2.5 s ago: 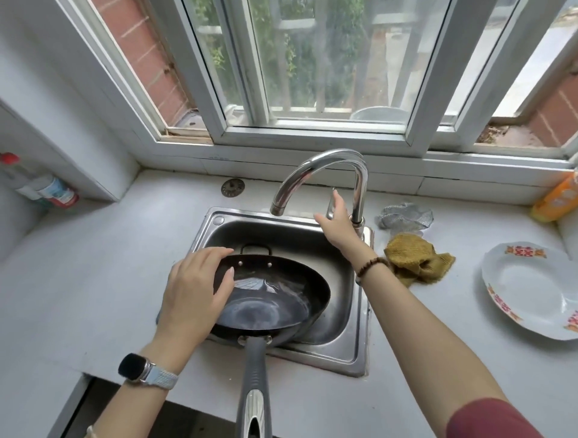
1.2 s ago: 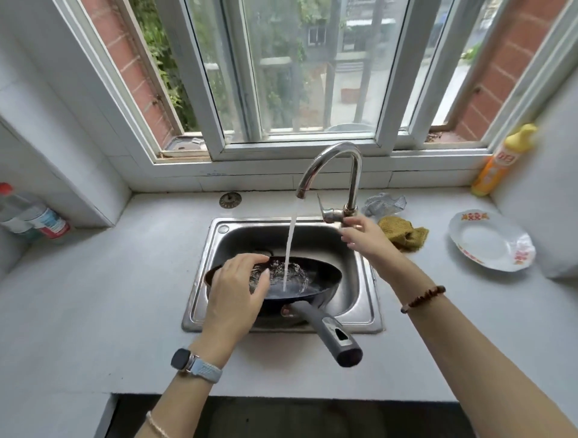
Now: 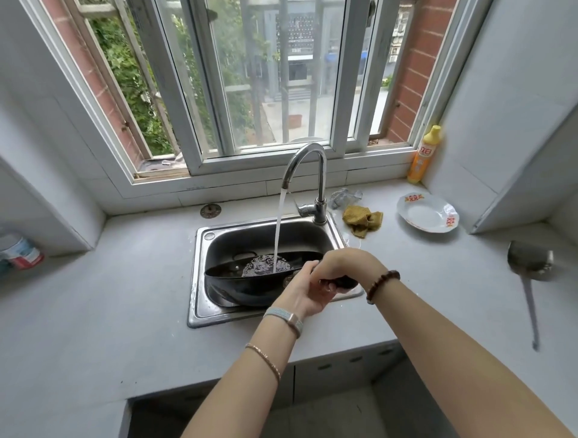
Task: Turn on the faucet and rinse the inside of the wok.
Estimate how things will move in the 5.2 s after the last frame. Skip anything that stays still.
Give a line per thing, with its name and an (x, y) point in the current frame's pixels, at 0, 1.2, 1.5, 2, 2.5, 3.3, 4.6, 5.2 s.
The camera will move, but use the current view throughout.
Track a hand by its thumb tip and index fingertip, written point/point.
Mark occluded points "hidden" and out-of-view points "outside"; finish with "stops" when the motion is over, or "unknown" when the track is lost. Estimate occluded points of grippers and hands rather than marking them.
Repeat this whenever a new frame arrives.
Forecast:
black wok with long handle: (264, 276) (286, 282) (287, 283) (287, 288) (292, 283) (289, 282) stops
left hand: (328, 267)/(334, 274) (370, 308)/(377, 310) (371, 324)/(381, 339) (372, 359)/(376, 372) (359, 334)/(362, 350) (364, 352)/(360, 368) (346, 321)/(345, 334) (352, 350)/(349, 365)
right hand: (320, 281)/(324, 288) (375, 333)/(369, 333) (371, 357)/(372, 361) (361, 381)/(364, 392) (344, 359)/(342, 369) (348, 376)/(350, 388) (327, 344)/(327, 355) (336, 374)/(337, 389)

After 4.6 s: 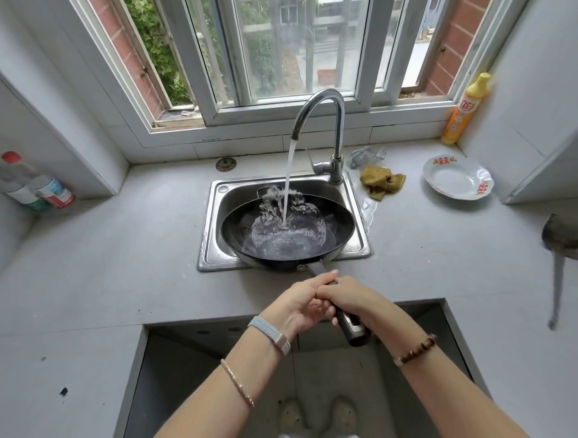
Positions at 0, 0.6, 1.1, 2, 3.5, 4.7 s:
black wok with long handle: (287, 231) (286, 232) (286, 232) (287, 232) (248, 208) (243, 167)
left hand: (342, 277)/(338, 289) (345, 304)/(340, 318) (336, 279)/(334, 291) (350, 301)/(344, 314) (302, 291)/(295, 297) (281, 270)/(273, 271)
right hand: (319, 296)/(317, 305) (324, 324)/(323, 337) (314, 301)/(311, 310) (330, 325)/(332, 334) (279, 306)/(287, 304) (257, 278)/(282, 289)

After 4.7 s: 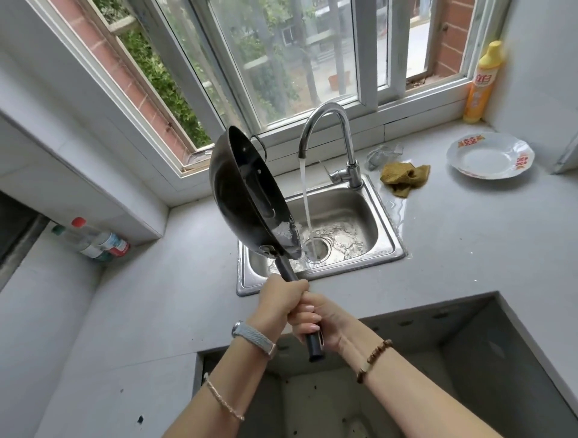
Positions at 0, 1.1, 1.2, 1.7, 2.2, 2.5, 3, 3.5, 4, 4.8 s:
black wok with long handle: (254, 196) (300, 238) (304, 237) (321, 238) (317, 240) (318, 239) stops
left hand: (307, 286)/(300, 288) (355, 294)/(347, 304) (362, 294)/(353, 303) (377, 296)/(372, 308) (368, 287)/(364, 299) (366, 289)/(365, 307) (378, 315)/(371, 338) (373, 307)/(369, 332) (370, 296)/(368, 319) (380, 312)/(377, 337)
right hand: (283, 298)/(307, 306) (337, 318)/(326, 320) (343, 317)/(333, 321) (356, 318)/(350, 321) (346, 304)/(345, 311) (350, 309)/(346, 319) (358, 336)/(354, 342) (354, 329)/(351, 335) (350, 318)/(348, 323) (361, 334)/(358, 339)

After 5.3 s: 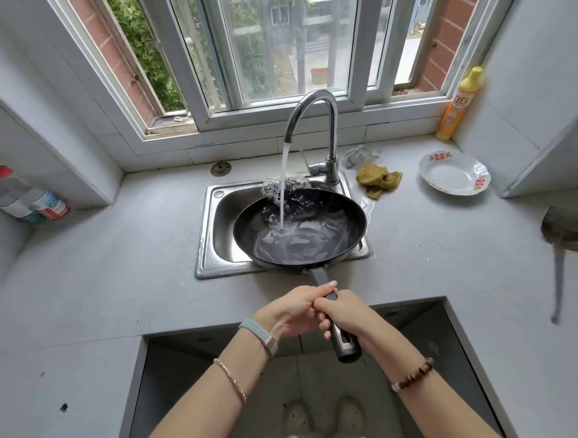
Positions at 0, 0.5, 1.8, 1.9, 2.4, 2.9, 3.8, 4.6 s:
left hand: (337, 286)/(338, 308) (346, 308)/(337, 330) (342, 304)/(337, 324) (339, 295)/(337, 315) (345, 320)/(339, 335) (344, 306)/(336, 327) (346, 306)/(336, 324) (344, 300)/(338, 322)
right hand: (317, 306)/(315, 310) (321, 329)/(319, 333) (318, 322)/(314, 328) (317, 315)/(314, 321) (322, 340)/(317, 340) (321, 327)/(318, 331) (322, 327)/(321, 334) (323, 322)/(323, 329)

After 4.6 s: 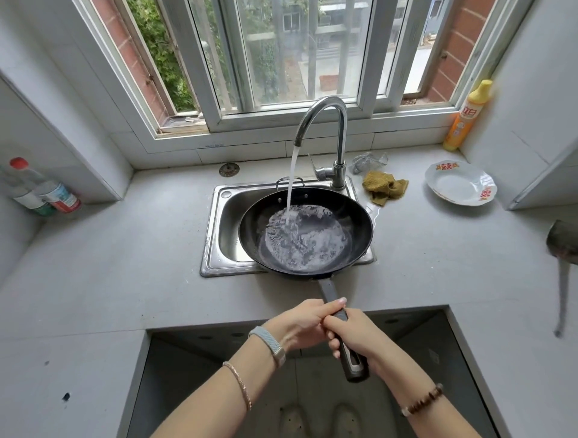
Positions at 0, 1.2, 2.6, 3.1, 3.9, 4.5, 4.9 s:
left hand: (348, 303)/(341, 325) (336, 305)/(355, 319) (328, 303)/(348, 316) (335, 301)/(353, 314) (341, 292)/(336, 310) (331, 289)/(334, 302) (347, 306)/(341, 318)
right hand: (326, 324)/(326, 331) (314, 320)/(311, 323) (310, 317)/(311, 317) (316, 320)/(314, 323) (319, 311)/(316, 312) (306, 308)/(300, 314) (325, 325)/(318, 325)

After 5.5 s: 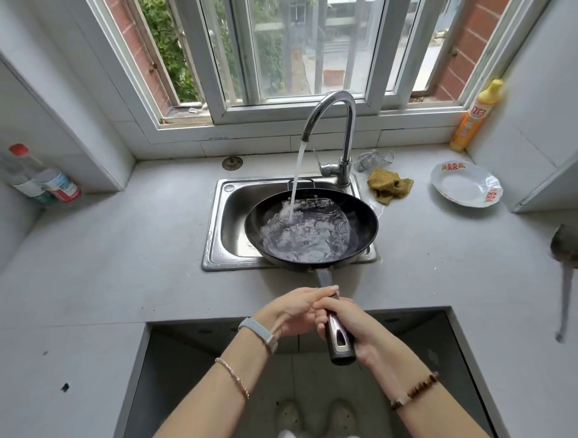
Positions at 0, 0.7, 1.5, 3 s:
black wok with long handle: (312, 228) (306, 226) (295, 202) (311, 198)
left hand: (339, 289)/(345, 302) (334, 266)/(332, 276) (327, 256)/(321, 266) (343, 254)/(341, 268)
right hand: (309, 310)/(315, 309) (304, 290)/(320, 283) (302, 301)/(306, 286) (310, 296)/(326, 294)

